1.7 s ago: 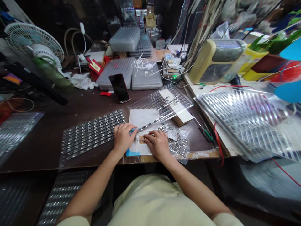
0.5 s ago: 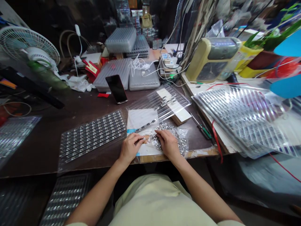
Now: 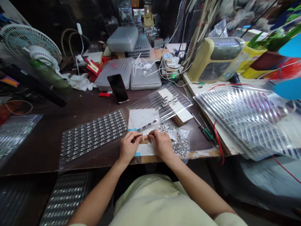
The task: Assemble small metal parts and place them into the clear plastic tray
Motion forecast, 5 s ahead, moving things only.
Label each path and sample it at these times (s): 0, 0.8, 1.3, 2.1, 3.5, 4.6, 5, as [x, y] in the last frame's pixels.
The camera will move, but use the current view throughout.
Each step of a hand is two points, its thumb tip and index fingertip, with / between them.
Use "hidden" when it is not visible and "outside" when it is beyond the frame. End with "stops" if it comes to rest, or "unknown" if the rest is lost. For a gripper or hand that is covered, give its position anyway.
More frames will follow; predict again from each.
left hand: [141, 136]/[142, 135] [141, 135]/[142, 133] [150, 138]/[151, 137] [138, 132]/[139, 130] [142, 137]/[143, 135] stops
right hand: [150, 135]/[150, 135] [153, 139]/[153, 140] [158, 136]/[154, 136] [150, 139]/[151, 139] [157, 136]/[157, 137] [145, 139]/[144, 136] [158, 137]/[158, 138]

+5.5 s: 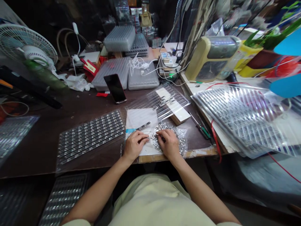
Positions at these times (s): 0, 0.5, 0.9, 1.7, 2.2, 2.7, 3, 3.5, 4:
left hand: [148, 138]/[149, 136] [146, 137]/[148, 136] [125, 131]/[124, 130] [134, 129]/[135, 127] [140, 138]/[142, 137] [143, 139]/[144, 137] [139, 137]/[141, 136] stops
right hand: [159, 135]/[156, 134] [156, 135]/[155, 135] [143, 139]/[144, 139] [157, 139]/[157, 134] [157, 134]/[156, 133] [155, 135]/[154, 136] [143, 138]/[145, 139] [141, 139]/[139, 136] [158, 137]/[157, 135]

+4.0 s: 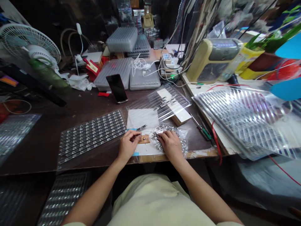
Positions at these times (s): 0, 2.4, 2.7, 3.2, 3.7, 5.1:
right hand: [158, 137]/[158, 135] [160, 138]/[161, 138] [159, 133]/[156, 132] [157, 134]/[156, 134] [141, 139]/[141, 138] [157, 135]/[155, 135]

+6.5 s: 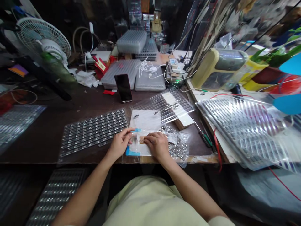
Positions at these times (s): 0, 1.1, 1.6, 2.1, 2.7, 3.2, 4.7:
small metal part: [157, 112] [157, 112] [157, 112] [157, 112] [157, 112] [157, 112] [145, 138]
left hand: [133, 133]/[135, 131] [147, 139]/[148, 138] [144, 136]/[144, 136] [149, 137]/[150, 135] [151, 139]/[153, 138] [132, 133]/[132, 132] [145, 139]/[145, 137]
right hand: [144, 139]/[144, 139] [161, 136]/[158, 135] [144, 139]/[145, 138] [157, 138]/[158, 138] [159, 137]/[159, 139] [150, 138]/[150, 139] [161, 136]/[160, 136]

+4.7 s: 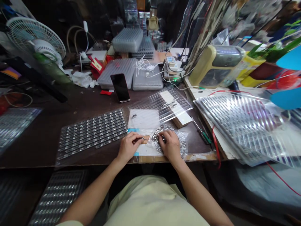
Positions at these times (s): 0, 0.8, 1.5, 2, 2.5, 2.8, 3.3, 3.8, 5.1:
small metal part: [134, 116] [134, 116] [134, 116] [134, 116] [134, 116] [134, 116] [132, 122] [141, 136] [141, 136]
small metal part: [143, 137] [141, 135] [148, 136] [150, 138] [126, 133] hidden hidden hidden hidden
left hand: [143, 139]/[144, 137] [141, 137]/[143, 136] [147, 137]/[148, 135] [150, 139]/[151, 138] [126, 133]/[126, 133] [126, 125]/[128, 125] [131, 123]/[134, 121] [141, 137]/[142, 136] [140, 135]/[141, 134]
right hand: [160, 136]/[158, 135] [146, 138]/[146, 139] [157, 137]/[157, 138] [160, 138]/[157, 136] [145, 139]/[145, 139] [144, 139]/[143, 139] [154, 139]/[154, 132] [157, 135]/[156, 136] [149, 137]/[148, 134]

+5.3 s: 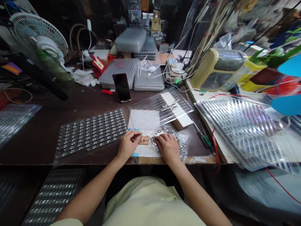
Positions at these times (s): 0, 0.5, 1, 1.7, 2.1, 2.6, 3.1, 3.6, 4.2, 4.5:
small metal part: [142, 135] [150, 139] [150, 139] hidden hidden hidden hidden hidden hidden hidden
bunch of small metal parts: [168, 106] [168, 106] [168, 106] [168, 106] [174, 106] [153, 114] [148, 120] stops
left hand: [141, 135]/[143, 134] [150, 139]/[151, 138] [148, 139]/[150, 138] [141, 121]/[142, 121] [165, 109]/[167, 105] [144, 118]/[146, 114] [140, 120]/[139, 121] [135, 143]/[137, 140] [144, 140]/[146, 138] [144, 140]/[146, 138]
right hand: [156, 139]/[156, 137] [162, 139]/[159, 138] [161, 138]/[157, 135] [143, 140]/[143, 139] [175, 114]/[172, 107] [161, 119]/[158, 110] [157, 141]/[158, 141] [160, 137]/[158, 138] [162, 137]/[158, 135] [162, 137]/[158, 135]

